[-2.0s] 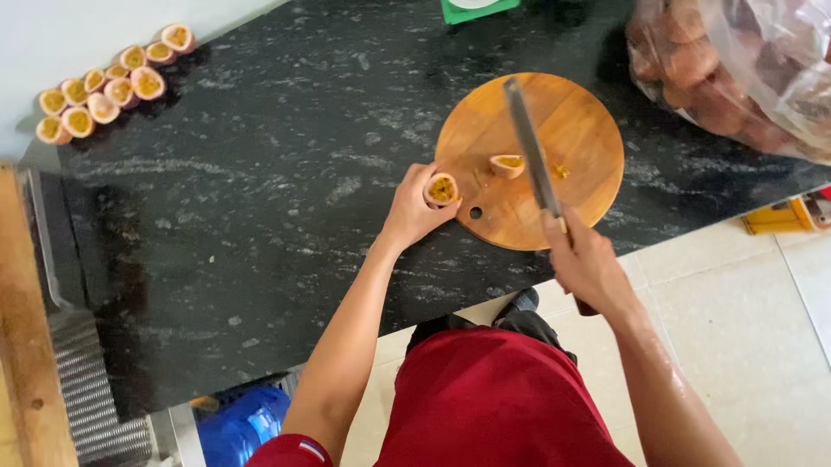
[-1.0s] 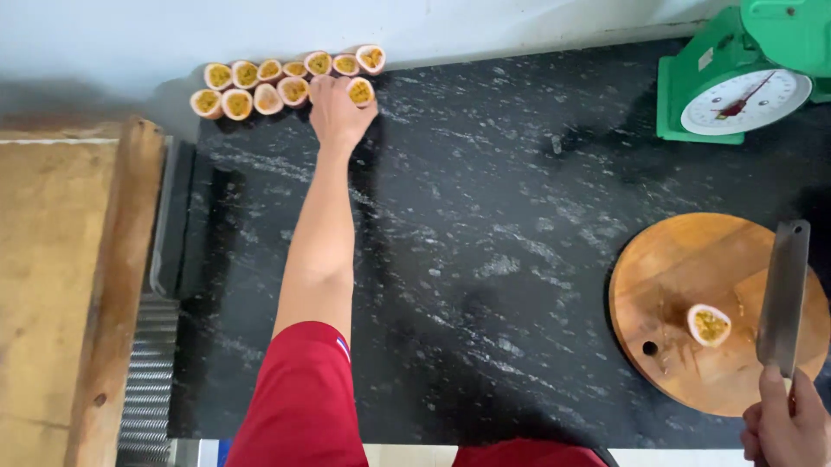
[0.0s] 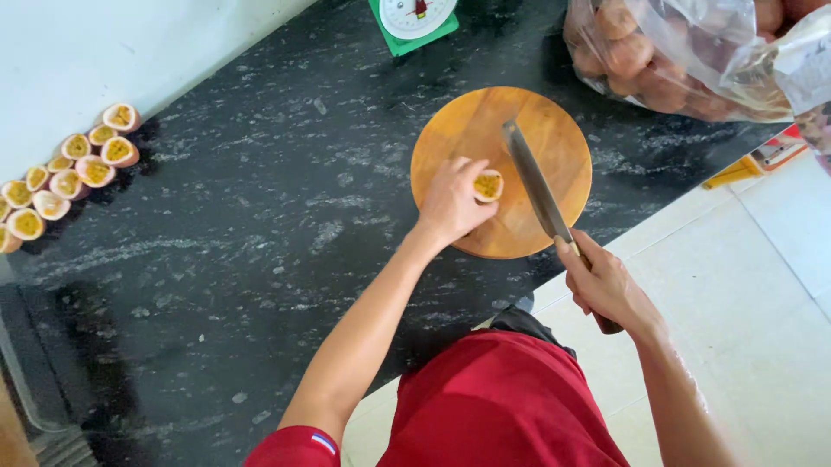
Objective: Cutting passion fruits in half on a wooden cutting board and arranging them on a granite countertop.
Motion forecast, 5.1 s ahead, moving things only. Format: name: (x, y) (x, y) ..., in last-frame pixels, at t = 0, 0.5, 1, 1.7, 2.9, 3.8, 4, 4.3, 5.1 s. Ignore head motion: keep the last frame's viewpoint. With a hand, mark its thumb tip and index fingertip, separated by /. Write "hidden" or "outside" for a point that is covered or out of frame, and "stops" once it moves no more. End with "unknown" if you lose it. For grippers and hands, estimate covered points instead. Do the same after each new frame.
large kitchen knife: (545, 205) (539, 216) (543, 213) (558, 191) (593, 201) (531, 224) (528, 231) (551, 229) (496, 188)
passion fruit half: (487, 185) (316, 174) (190, 173) (145, 131) stops
purple passion fruit: hidden hidden hidden hidden hidden outside outside (473, 68) (470, 189)
left hand: (495, 202)/(485, 161) (338, 181)/(297, 152) (215, 172)/(161, 160) (177, 142)/(109, 113) (721, 15)/outside outside outside (447, 53)/(480, 71) (458, 173)/(454, 175)
right hand: (559, 244)/(555, 246) (567, 250)/(564, 261) (575, 247)/(570, 261) (587, 234)/(581, 239) (607, 226)/(594, 215) (560, 254)/(545, 233) (551, 258)/(541, 243) (590, 256)/(578, 250) (517, 238)/(518, 219)

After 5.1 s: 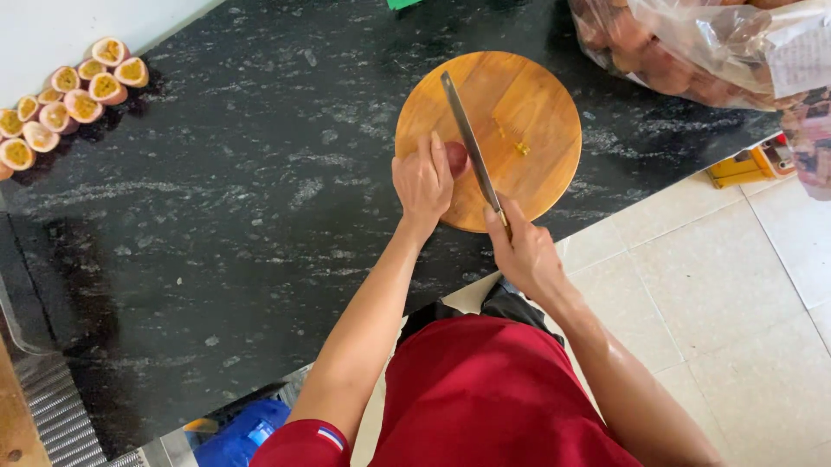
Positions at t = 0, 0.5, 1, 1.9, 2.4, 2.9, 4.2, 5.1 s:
large kitchen knife: (475, 158) (462, 154) (457, 149) (471, 197) (483, 171) (496, 156) (544, 153) (512, 153)
purple passion fruit: (452, 160) (456, 163) (459, 161) (438, 158) (425, 169) (208, 84) (140, 40) (140, 40)
passion fruit half: hidden hidden hidden (477, 148) (477, 148) (477, 148) (489, 149) (156, 20)
left hand: (439, 141)/(437, 143) (443, 146)/(440, 155) (447, 149)/(444, 155) (429, 139)/(423, 142) (439, 186)/(421, 147) (232, 91)/(194, 71) (507, 174)/(488, 130) (184, 25)/(141, 18)
right hand: (491, 212)/(496, 193) (477, 210)/(482, 186) (474, 209)/(480, 187) (484, 245)/(492, 224) (500, 226)/(508, 210) (501, 205)/(509, 199) (547, 199)/(556, 195) (516, 195)/(522, 198)

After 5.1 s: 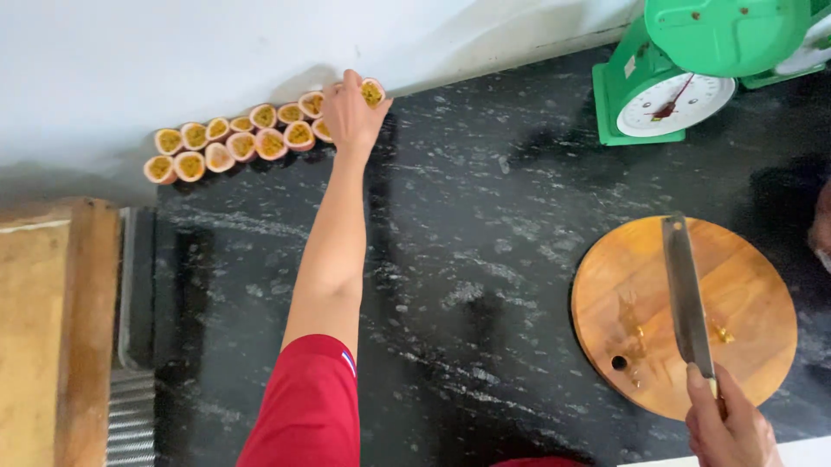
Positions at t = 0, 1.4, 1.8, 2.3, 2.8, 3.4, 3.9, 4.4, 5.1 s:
large kitchen knife: (689, 318) (671, 342) (665, 339) (653, 332) (655, 323) (662, 330) (643, 353) (757, 371) (782, 391)
left hand: (388, 100)/(358, 87) (398, 93)/(371, 99) (389, 95)/(370, 94) (397, 106)/(369, 92) (390, 113)/(357, 113) (386, 108)/(357, 73) (445, 206)/(441, 201) (606, 253)/(608, 237) outside
right hand: (689, 371)/(686, 369) (683, 405)/(695, 386) (679, 405)/(689, 387) (668, 394)/(677, 375) (671, 388)/(679, 368) (683, 394)/(688, 377) (670, 417)/(669, 398) (781, 431)/(768, 432) (803, 443)/(777, 419)

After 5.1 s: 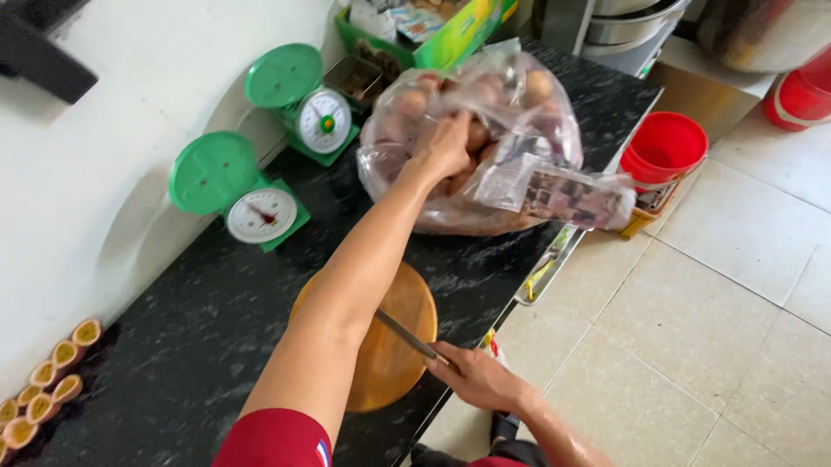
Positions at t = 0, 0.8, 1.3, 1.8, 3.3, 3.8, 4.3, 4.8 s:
large kitchen knife: (410, 339) (381, 343) (365, 345) (317, 353) (313, 353) (329, 365) (339, 340) (362, 319)
orange-brown passion fruit: hidden (380, 161) (307, 339) (317, 346) (315, 338) (289, 352) (191, 368) (92, 315)
left hand: (465, 161)/(471, 128) (406, 208)/(387, 188) (296, 333)/(300, 340) (301, 336)/(305, 344) (295, 339)/(303, 344) (274, 354)/(275, 342) (207, 372)/(177, 360) (108, 316)/(72, 317)

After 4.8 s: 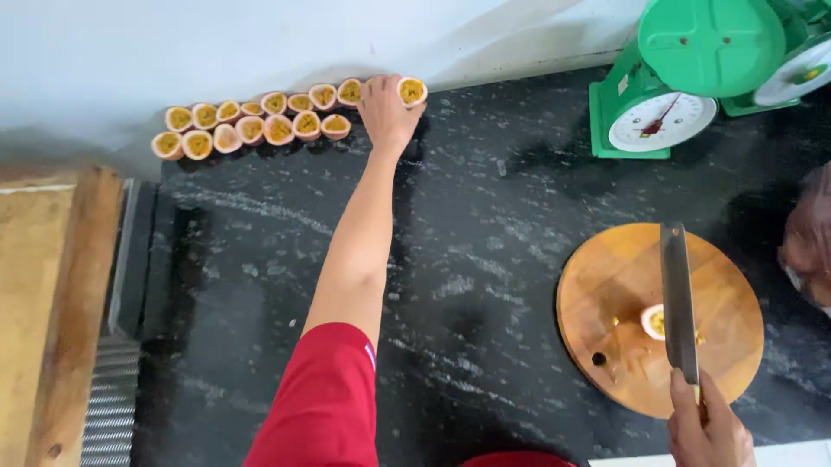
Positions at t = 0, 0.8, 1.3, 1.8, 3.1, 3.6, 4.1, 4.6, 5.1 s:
large kitchen knife: (680, 322) (717, 342) (707, 374) (716, 357) (705, 348) (700, 351) (694, 354) (688, 357) (744, 333)
orange-brown passion fruit: (412, 92) (434, 86) stops
passion fruit half: (654, 322) (654, 322) (673, 268) (511, 181) (467, 80) stops
yellowish passion fruit: hidden hidden hidden hidden hidden hidden outside (576, 261) (655, 291)
left hand: (422, 104)/(400, 81) (597, 251)/(589, 215) (673, 289)/(669, 233) (518, 193)/(500, 156) (745, 160)/(759, 120) outside outside (569, 229)/(573, 245) (653, 272)/(638, 275)
right hand: (674, 380)/(677, 371) (715, 403)/(714, 398) (724, 429)/(709, 429) (731, 415)/(720, 431) (731, 407)/(709, 388) (716, 399)/(704, 391) (672, 365)/(665, 358) (727, 417)/(706, 402) (746, 391)/(741, 375)

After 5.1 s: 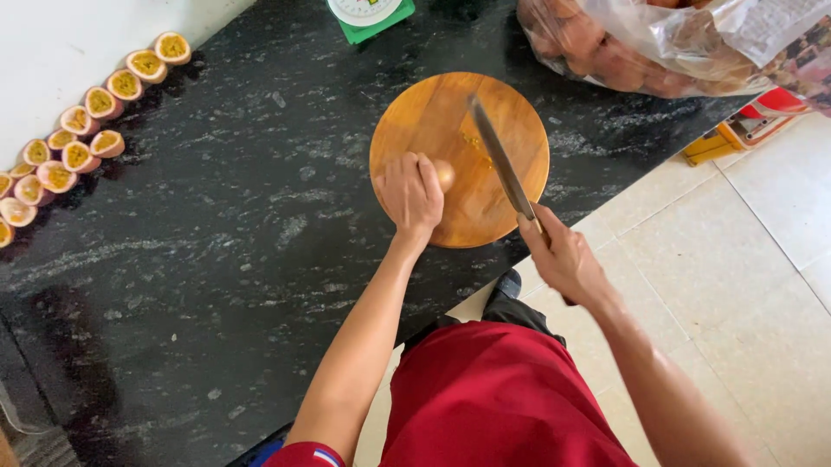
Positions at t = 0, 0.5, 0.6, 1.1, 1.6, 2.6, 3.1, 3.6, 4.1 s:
large kitchen knife: (509, 176) (445, 173) (443, 172) (443, 181) (456, 219) (469, 194) (469, 178) (482, 170) (527, 178)
yellowish passion fruit: (439, 175) (440, 172) (440, 171) (440, 174) (440, 173) (352, 173) (136, 126) (129, 121) (129, 121)
left hand: (423, 160)/(422, 167) (421, 159)/(422, 165) (421, 159)/(421, 166) (420, 163)/(416, 162) (419, 160)/(416, 162) (373, 182)/(337, 149) (166, 129)/(123, 121) (152, 119)/(91, 113) (482, 188)/(458, 139)
right hand: (523, 226)/(526, 211) (463, 231)/(468, 207) (461, 231)/(467, 207) (461, 246)/(468, 223) (465, 257)/(471, 234) (487, 240)/(492, 229) (481, 224)/(492, 233) (490, 216)/(497, 211) (532, 226)/(540, 215)

